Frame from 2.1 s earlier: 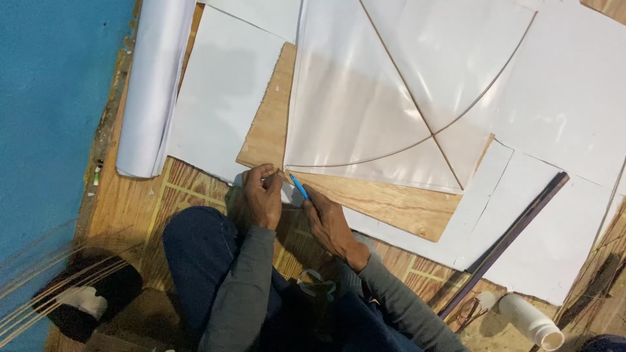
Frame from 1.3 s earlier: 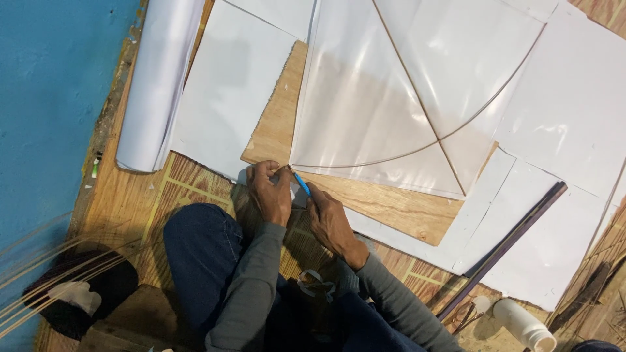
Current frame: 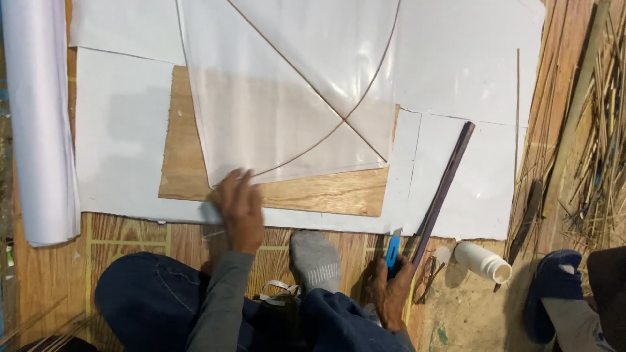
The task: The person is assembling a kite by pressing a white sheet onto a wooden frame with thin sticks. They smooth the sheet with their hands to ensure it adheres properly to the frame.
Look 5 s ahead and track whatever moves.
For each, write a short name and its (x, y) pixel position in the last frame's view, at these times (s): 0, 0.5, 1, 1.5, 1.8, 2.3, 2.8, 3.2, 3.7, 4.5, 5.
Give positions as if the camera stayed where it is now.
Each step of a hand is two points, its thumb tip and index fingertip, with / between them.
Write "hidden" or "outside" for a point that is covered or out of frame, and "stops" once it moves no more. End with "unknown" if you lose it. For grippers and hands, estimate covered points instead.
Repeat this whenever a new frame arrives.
blue utility knife: (393, 250) (404, 207) (408, 218) stops
left hand: (254, 188)/(252, 172) (328, 177)/(320, 150) (328, 178)/(324, 150) (328, 179)/(324, 154) (336, 178)/(337, 159) (342, 171)/(341, 165) (346, 166)/(338, 166) (345, 163)/(338, 164) (344, 163)/(338, 166) (315, 175)/(312, 175) (290, 178)/(289, 171)
right hand: (383, 260)/(397, 255) (392, 208)/(404, 197) (387, 168)/(393, 149) (386, 167)/(383, 153) (391, 166)/(389, 149) (389, 166)/(391, 144) (387, 163)/(397, 137) (388, 163)/(401, 141) (352, 190)/(362, 165) stops

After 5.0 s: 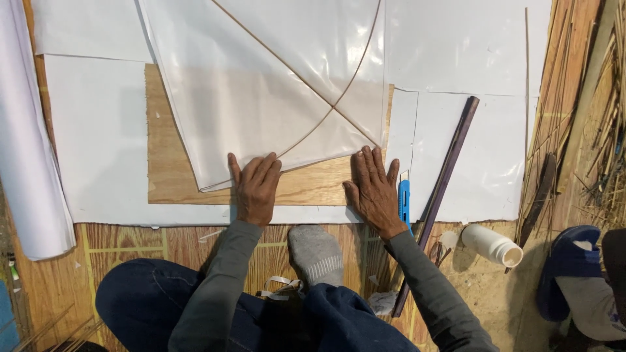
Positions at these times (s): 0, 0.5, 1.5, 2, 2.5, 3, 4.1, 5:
left hand: (280, 172)/(278, 165) (279, 171)/(276, 162) (232, 182)/(232, 178) (268, 175)/(267, 163) (257, 178)/(260, 170) (240, 179)/(240, 175) (260, 177)/(261, 168) (268, 175)/(262, 177)
right hand: (344, 183)/(356, 153) (345, 183)/(356, 153) (345, 182)/(355, 153) (345, 182)/(356, 153) (325, 182)/(330, 150) (278, 185)/(263, 156) (292, 170)/(282, 148) (306, 165)/(299, 142)

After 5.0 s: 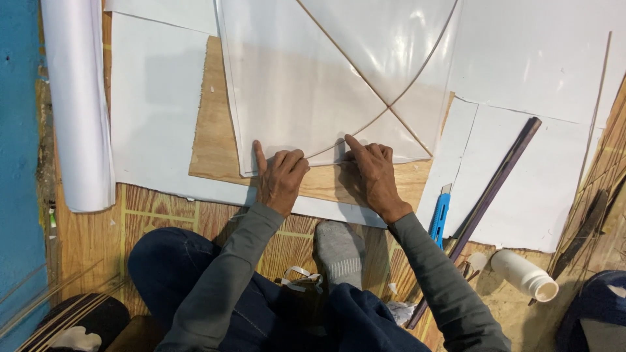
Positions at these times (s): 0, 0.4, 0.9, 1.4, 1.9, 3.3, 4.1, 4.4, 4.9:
left hand: (310, 167)/(304, 167) (315, 166)/(312, 157) (334, 160)/(334, 150) (334, 159)/(334, 151) (370, 188)/(377, 164) (342, 188)/(335, 151) (339, 187)/(333, 152) (317, 186)/(318, 158) (296, 191)/(295, 181)
right hand: (349, 163)/(348, 138) (351, 158)/(363, 127) (382, 172)/(389, 151) (364, 190)/(370, 163) (371, 187)/(382, 157) (399, 176)/(422, 147) (420, 147)/(478, 144) (422, 141)/(483, 131) (339, 185)/(325, 162)

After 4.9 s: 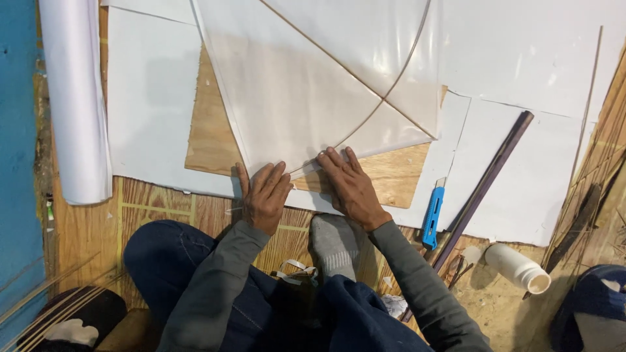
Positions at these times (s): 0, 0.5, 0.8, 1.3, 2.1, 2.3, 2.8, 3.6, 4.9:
left hand: (291, 185)/(290, 175) (280, 176)/(279, 170) (282, 171)/(276, 169) (282, 171)/(277, 176) (276, 187)/(274, 179) (297, 211)/(291, 189) (298, 202)/(282, 175) (297, 192)/(283, 161) (253, 170)/(245, 167)
right hand: (333, 178)/(318, 155) (321, 171)/(325, 148) (318, 165)/(324, 150) (321, 164)/(324, 152) (290, 170)/(293, 149) (296, 171)/(295, 150) (292, 169)/(291, 150) (304, 152)/(323, 121) (266, 133)/(271, 102)

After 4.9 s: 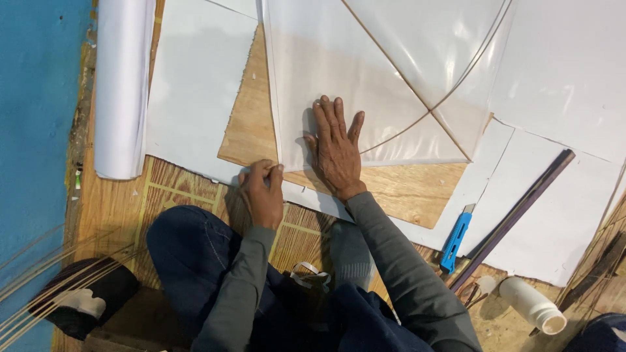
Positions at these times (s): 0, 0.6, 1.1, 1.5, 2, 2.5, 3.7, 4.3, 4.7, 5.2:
left hand: (283, 168)/(275, 164) (277, 165)/(277, 169) (268, 162)/(271, 165) (268, 170)/(268, 167) (280, 165)/(283, 174) (284, 172)/(286, 179) (295, 167)/(289, 165) (295, 168)/(287, 166) (352, 197)/(341, 169) (350, 203)/(324, 166)
right hand: (305, 135)/(315, 105) (305, 135)/(312, 107) (305, 136)/(313, 108) (300, 169)/(296, 147) (311, 171)/(304, 154) (324, 169)/(318, 151) (325, 165)/(322, 156) (334, 136)/(342, 103) (366, 128)/(380, 96) (338, 139)/(351, 103)

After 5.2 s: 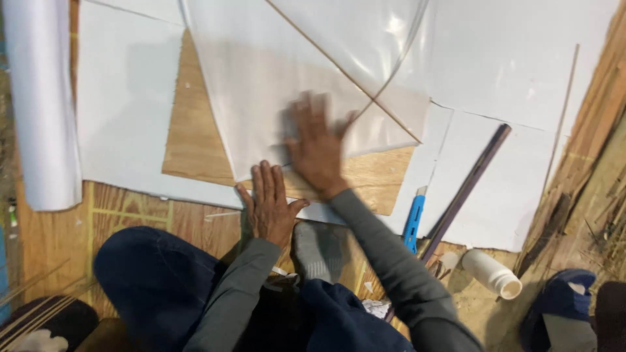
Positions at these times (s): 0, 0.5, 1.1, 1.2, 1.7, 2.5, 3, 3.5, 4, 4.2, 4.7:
white kite with stick frame: (313, 72) (313, 72) (313, 71) (313, 71) (313, 66) (275, 67) (272, 76) (278, 88) (282, 104) (285, 106) (285, 110)
left hand: (309, 200)/(277, 166) (309, 203)/(279, 167) (289, 205)/(251, 176) (287, 204)/(248, 176) (307, 199)/(281, 166) (279, 176)/(279, 163) (322, 161)/(334, 161) (308, 183)/(332, 180) (324, 199)/(328, 204) (312, 185)/(317, 179) (299, 167)/(302, 173)
right hand: (283, 138)/(292, 101) (375, 112)/(388, 77) (377, 110)/(388, 78) (376, 110)/(389, 78) (290, 141)/(295, 107) (418, 179)/(438, 163) (486, 288)/(508, 290) (487, 287)/(497, 292) (481, 280)/(496, 293) (486, 284)/(530, 281) (479, 282)/(531, 278)

